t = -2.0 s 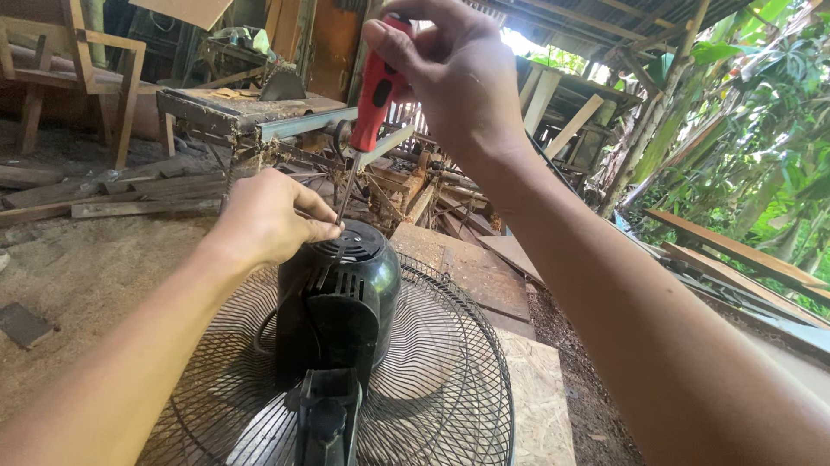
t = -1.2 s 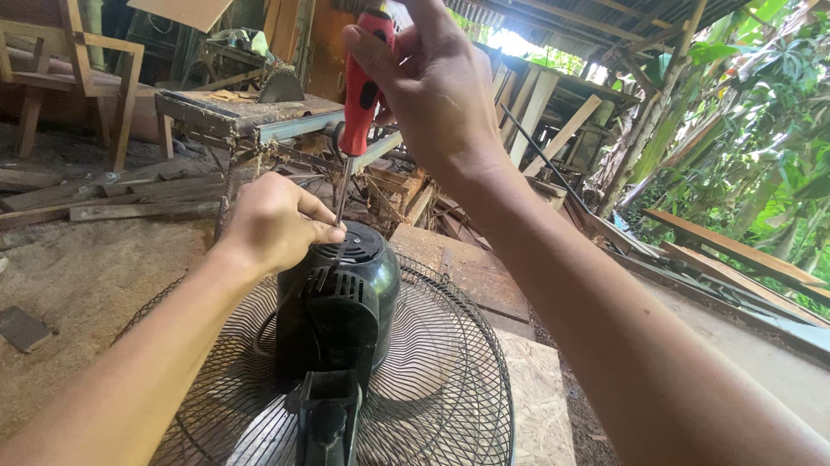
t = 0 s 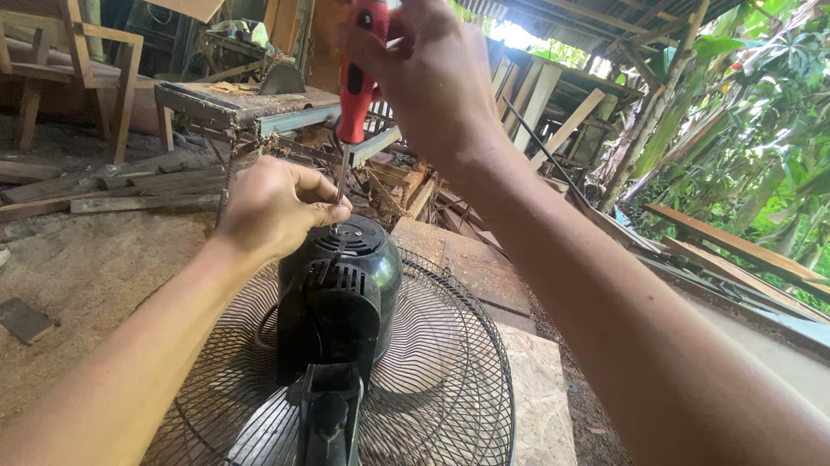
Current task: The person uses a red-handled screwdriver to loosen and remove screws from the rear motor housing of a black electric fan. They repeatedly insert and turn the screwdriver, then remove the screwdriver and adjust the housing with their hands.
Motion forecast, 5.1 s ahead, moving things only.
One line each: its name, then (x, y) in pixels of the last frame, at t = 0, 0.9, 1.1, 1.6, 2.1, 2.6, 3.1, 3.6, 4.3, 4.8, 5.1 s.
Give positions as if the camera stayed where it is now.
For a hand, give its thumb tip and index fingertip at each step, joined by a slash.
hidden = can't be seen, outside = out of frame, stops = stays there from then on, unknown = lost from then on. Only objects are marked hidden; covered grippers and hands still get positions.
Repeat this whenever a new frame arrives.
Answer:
red-handled screwdriver: (353, 114) (354, 115) (357, 118) (347, 125) (348, 131) (334, 126) (340, 125) (342, 124) (354, 122) (342, 118) (347, 116)
left hand: (348, 211)/(350, 201) (343, 216)/(349, 211) (345, 210)/(344, 206) (333, 217)/(342, 220) (338, 228)/(343, 224) (346, 224)/(347, 220) (346, 227)/(347, 220) (339, 226)/(344, 221) (344, 221)/(346, 214) (341, 218)/(337, 210) (341, 212)/(347, 209)
right hand: (346, 37)/(373, 34) (342, 44)/(373, 57) (336, 41)/(365, 47) (337, 32)/(359, 31) (337, 46)/(328, 25) (326, 18)/outside (338, 51)/(335, 22) (320, 12)/(306, 7) (359, 31)/(361, 50) outside/(323, 14) (338, 17)/(347, 55)

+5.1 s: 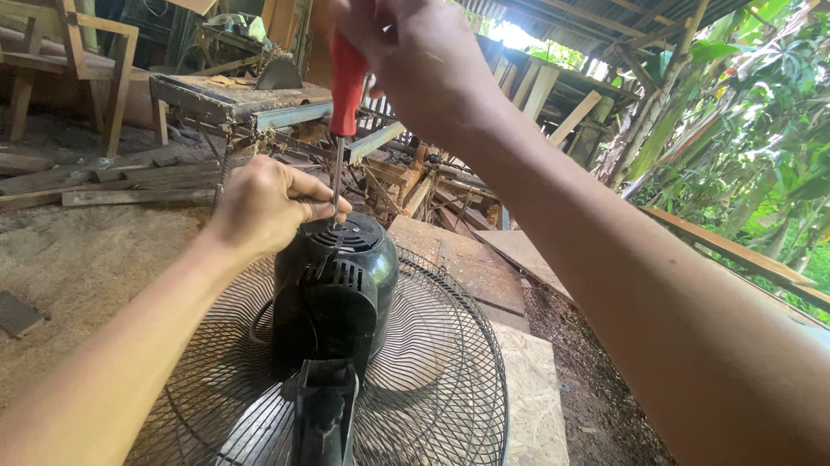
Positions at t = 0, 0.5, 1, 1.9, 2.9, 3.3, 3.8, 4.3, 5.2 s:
red-handled screwdriver: (345, 109) (348, 106) (342, 109) (349, 122) (344, 118) (363, 120) (361, 114) (362, 114) (377, 120)
left hand: (336, 207)/(342, 204) (326, 213)/(331, 202) (331, 221)/(331, 206) (324, 225)/(328, 218) (330, 224)/(331, 213) (333, 224)/(329, 211) (321, 216)/(339, 204) (322, 217)/(335, 205) (213, 227)/(223, 220)
right hand: (338, 6)/(346, 46) outside/(339, 17) (309, 15)/(322, 30) (351, 32)/(353, 29) (352, 10)/(335, 2) (361, 30)/(396, 61) (342, 44)/(363, 51) (348, 34)/(366, 53) (370, 60)/(386, 67)

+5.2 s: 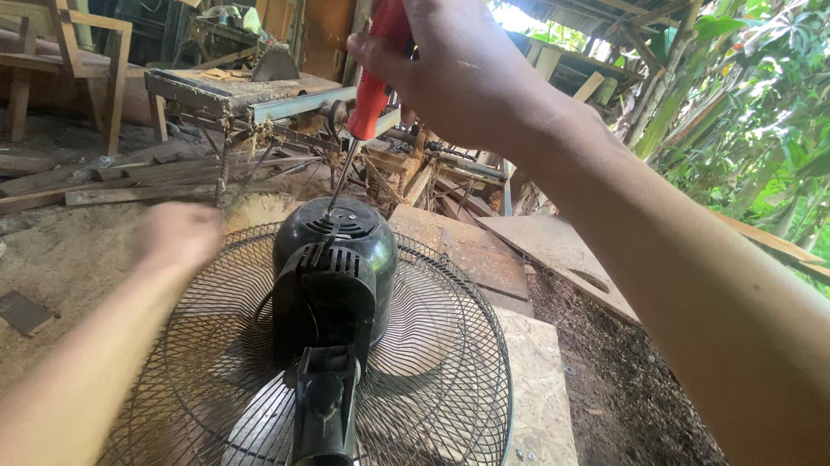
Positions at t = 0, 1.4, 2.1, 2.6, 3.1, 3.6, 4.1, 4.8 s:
red-handled screwdriver: (367, 109) (584, 176) (671, 216) (651, 201) (628, 214) (595, 202) (474, 213) (436, 236)
black electric fan: (329, 333) (358, 308) (392, 272) (399, 248) (378, 259) (381, 294) (341, 362) (307, 447)
left hand: (213, 226)/(223, 218) (220, 204)/(187, 207) (301, 135)/(270, 123) (292, 88)/(234, 75) (271, 92)/(228, 75) (282, 147)/(257, 135) (189, 239)/(199, 254) (167, 330)/(150, 307)
right hand: (357, 46)/(374, 53) (644, 166)/(650, 153) (728, 235)/(712, 213) (698, 232)/(690, 211) (666, 245)/(661, 223) (633, 217)/(620, 185) (512, 234)/(502, 227) (498, 215)/(475, 221)

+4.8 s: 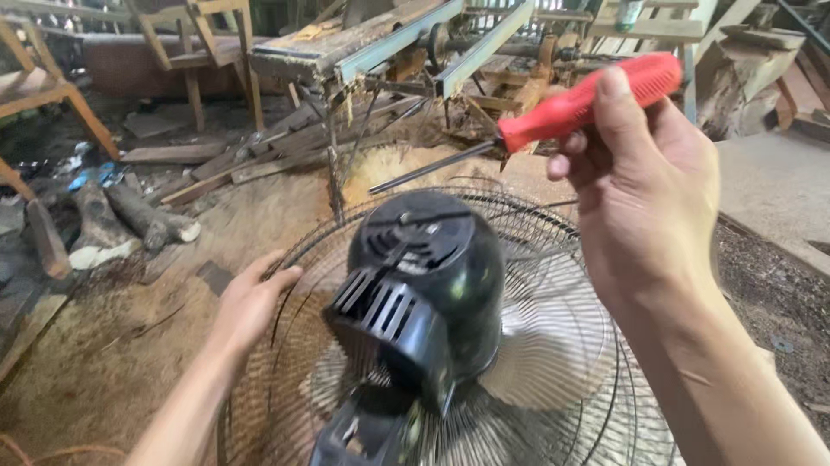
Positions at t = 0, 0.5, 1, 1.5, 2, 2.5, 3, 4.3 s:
red-handled screwdriver: (532, 127) (452, 112) (471, 118) (492, 123) (498, 199) (492, 221) (496, 225) (485, 225)
black electric fan: (421, 369) (394, 377) (394, 377) (394, 377) (403, 370) (402, 378) (408, 387) (413, 390)
small silver screw: hidden hidden hidden (355, 230) (349, 234) (352, 247) (361, 257) hidden
left hand: (292, 263)/(280, 246) (347, 257)/(344, 223) (358, 219)/(348, 205) (342, 221)/(344, 213) (333, 218)/(355, 231) (334, 230)/(356, 242) (349, 240)/(353, 251) (384, 253)/(387, 240)
right hand: (624, 77)/(588, 95) (534, 37)/(494, 80) (549, 61)/(513, 99) (567, 76)/(534, 107) (522, 117)/(480, 143) (490, 141)/(457, 163) (488, 146)/(455, 159) (485, 146)/(444, 174)

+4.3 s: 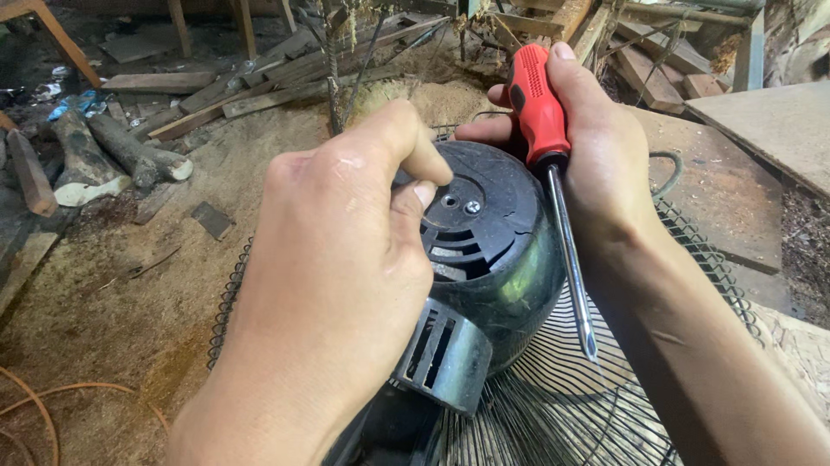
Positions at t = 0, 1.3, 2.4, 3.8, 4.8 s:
red-handled screwdriver: (549, 158) (547, 153) (546, 150) (539, 142) (537, 143)
black electric fan: (451, 352) (453, 345) (449, 342) (446, 340) (447, 334)
left hand: (429, 182)/(435, 165) (435, 173)/(435, 148) (421, 174)/(435, 172) (449, 157)/(427, 161) (423, 166)/(412, 161)

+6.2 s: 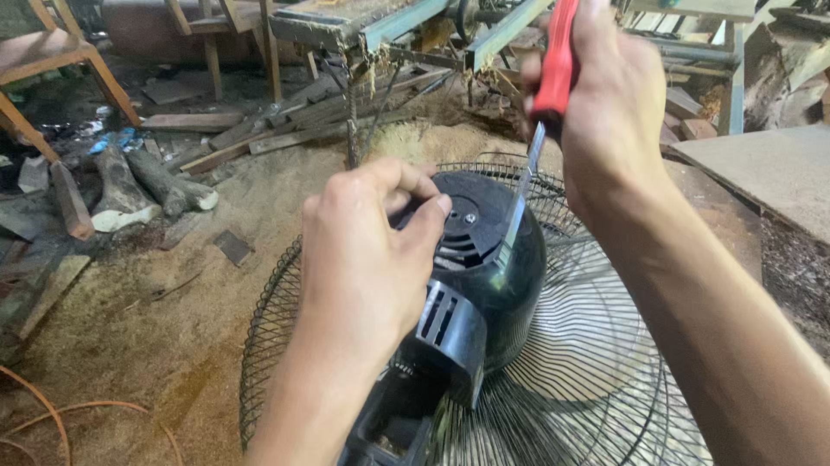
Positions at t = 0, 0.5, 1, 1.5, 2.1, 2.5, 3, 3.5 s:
red-handled screwdriver: (549, 110) (477, 40) (465, 43) (439, 45) (468, 11) outside outside outside
left hand: (446, 198)/(442, 193) (422, 207)/(424, 185) (421, 208)/(432, 184) (430, 206)/(422, 201) (451, 161)/(436, 157) (422, 144)/(425, 150) (407, 133)/(415, 131) (425, 125)/(417, 123)
right hand: outside/(540, 34) outside outside outside outside outside outside outside

